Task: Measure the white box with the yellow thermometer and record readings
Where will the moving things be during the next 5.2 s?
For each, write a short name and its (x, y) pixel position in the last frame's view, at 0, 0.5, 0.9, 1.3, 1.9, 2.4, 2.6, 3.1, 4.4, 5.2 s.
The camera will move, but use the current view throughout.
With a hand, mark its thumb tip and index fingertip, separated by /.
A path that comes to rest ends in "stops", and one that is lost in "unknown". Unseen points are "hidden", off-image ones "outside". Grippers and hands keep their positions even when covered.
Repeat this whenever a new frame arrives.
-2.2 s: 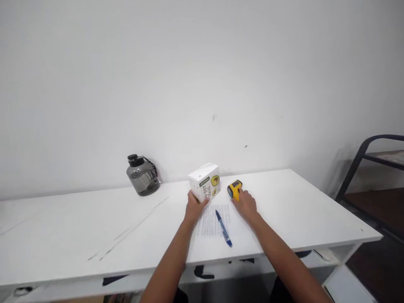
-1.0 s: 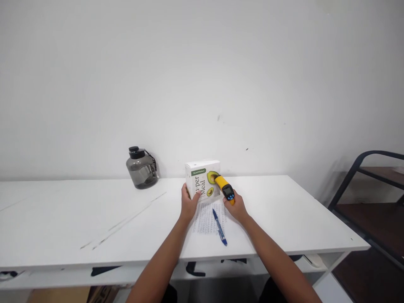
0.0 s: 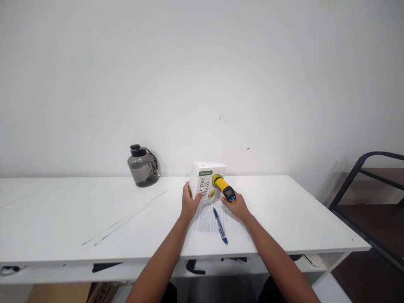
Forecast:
yellow infrared thermometer: (225, 189) (226, 190) (226, 189) (232, 185) (233, 184) (233, 184) (233, 184) (233, 184) (227, 190) (230, 195)
blue pen: (220, 226) (220, 226) (220, 226) (220, 226) (220, 226) (220, 226) (220, 226) (220, 226) (220, 226) (249, 222)
right hand: (223, 198)/(224, 194) (223, 199)/(225, 195) (223, 197)/(224, 193) (227, 191)/(231, 188) (228, 190)/(232, 186) (228, 190)/(232, 186) (228, 189)/(232, 186) (228, 190)/(232, 187) (228, 196)/(230, 189) (234, 210)/(232, 220)

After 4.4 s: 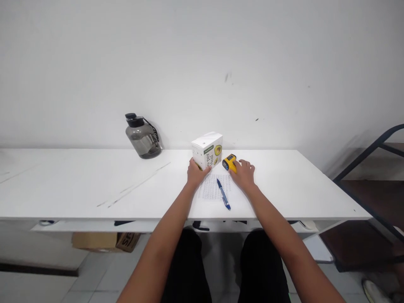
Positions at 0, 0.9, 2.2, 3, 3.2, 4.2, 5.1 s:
blue pen: (223, 194) (252, 191) (246, 187) (247, 186) (247, 187) (247, 189) (224, 184)
right hand: (231, 168)/(233, 162) (237, 182)/(234, 190) (235, 185)/(239, 192) (236, 185)/(240, 191) (235, 184)/(239, 191) (237, 183)/(236, 178) (242, 175)/(250, 165)

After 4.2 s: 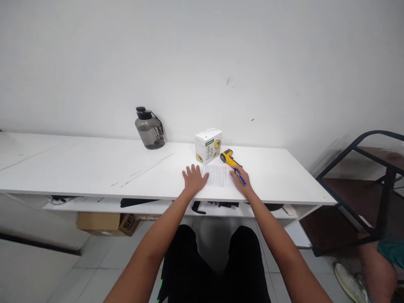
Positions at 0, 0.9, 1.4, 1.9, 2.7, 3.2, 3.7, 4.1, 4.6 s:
yellow infrared thermometer: (229, 158) (229, 158) (225, 154) (233, 148) (225, 147) (224, 149) (225, 149) (231, 146) (231, 147)
blue pen: (240, 177) (221, 172) stops
right hand: (231, 171)/(231, 168) (236, 166)/(244, 159) (224, 160)/(230, 156) (230, 153)/(233, 151) (224, 155)/(224, 157) (223, 157)/(224, 157) (222, 157)/(223, 156) (227, 152)/(230, 149) (226, 151)/(230, 149)

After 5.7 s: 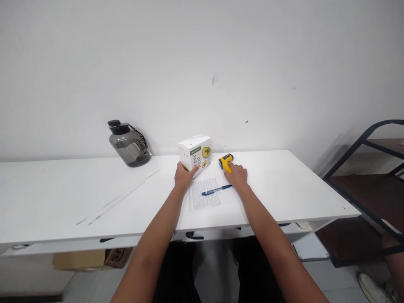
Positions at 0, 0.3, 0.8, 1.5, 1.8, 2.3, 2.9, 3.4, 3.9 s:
blue pen: (217, 189) (217, 189) (218, 206) (237, 214) (229, 214) (224, 215) (225, 216) (227, 213) (227, 212)
left hand: (198, 166)/(187, 163) (199, 167)/(187, 164) (198, 173)/(184, 167) (204, 183)/(185, 170) (204, 183)/(183, 169) unknown
right hand: (226, 170)/(229, 163) (226, 169)/(229, 163) (227, 192)/(224, 187) (229, 197)/(233, 193) (225, 201)/(225, 207) stops

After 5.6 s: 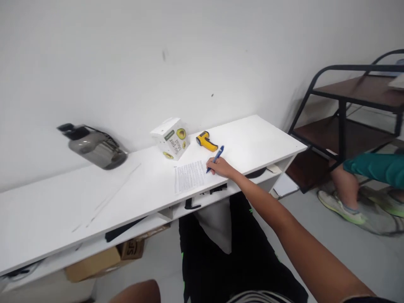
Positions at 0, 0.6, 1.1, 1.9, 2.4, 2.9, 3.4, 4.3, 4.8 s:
white box with avocado print: (171, 139) (171, 139) (171, 139) (171, 139) (171, 139) (165, 134) (161, 132) (164, 130) (165, 131)
yellow infrared thermometer: (206, 141) (206, 141) (206, 141) (206, 141) (199, 137) (199, 138) (188, 137) stops
blue pen: (215, 159) (214, 154) (214, 157) (210, 165) (188, 158) stops
right hand: (206, 161)/(209, 168) (205, 159)/(207, 164) (206, 160)/(207, 165) (206, 159)/(202, 154) (198, 145)/(200, 140) (199, 143)/(205, 139) (187, 144)/(187, 138) (186, 143)/(188, 140) (186, 143)/(189, 141)

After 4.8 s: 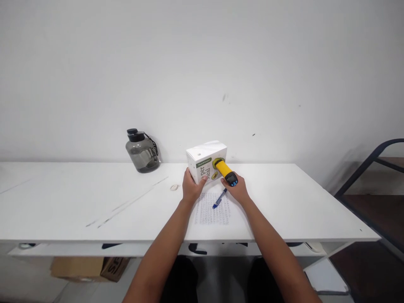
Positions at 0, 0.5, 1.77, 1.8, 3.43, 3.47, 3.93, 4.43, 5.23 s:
yellow infrared thermometer: (227, 173) (231, 169) (231, 174) (231, 174) (235, 176) stops
blue pen: (220, 198) (220, 198) (220, 198) (220, 198) (217, 200) (216, 200) (226, 224) (250, 221) (247, 221)
left hand: (205, 177)/(195, 168) (207, 177)/(197, 169) (206, 176)/(195, 171) (206, 177)/(195, 171) (208, 181)/(194, 174) (208, 181)/(194, 174) (210, 186)/(193, 174) (215, 196)/(194, 178) unknown
right hand: (222, 180)/(225, 177) (223, 176)/(227, 175) (232, 182)/(235, 176) (232, 182)/(235, 176) (227, 191)/(222, 190) (227, 191)/(221, 190) (229, 207)/(225, 204) (234, 206)/(230, 210) (233, 209)/(239, 218)

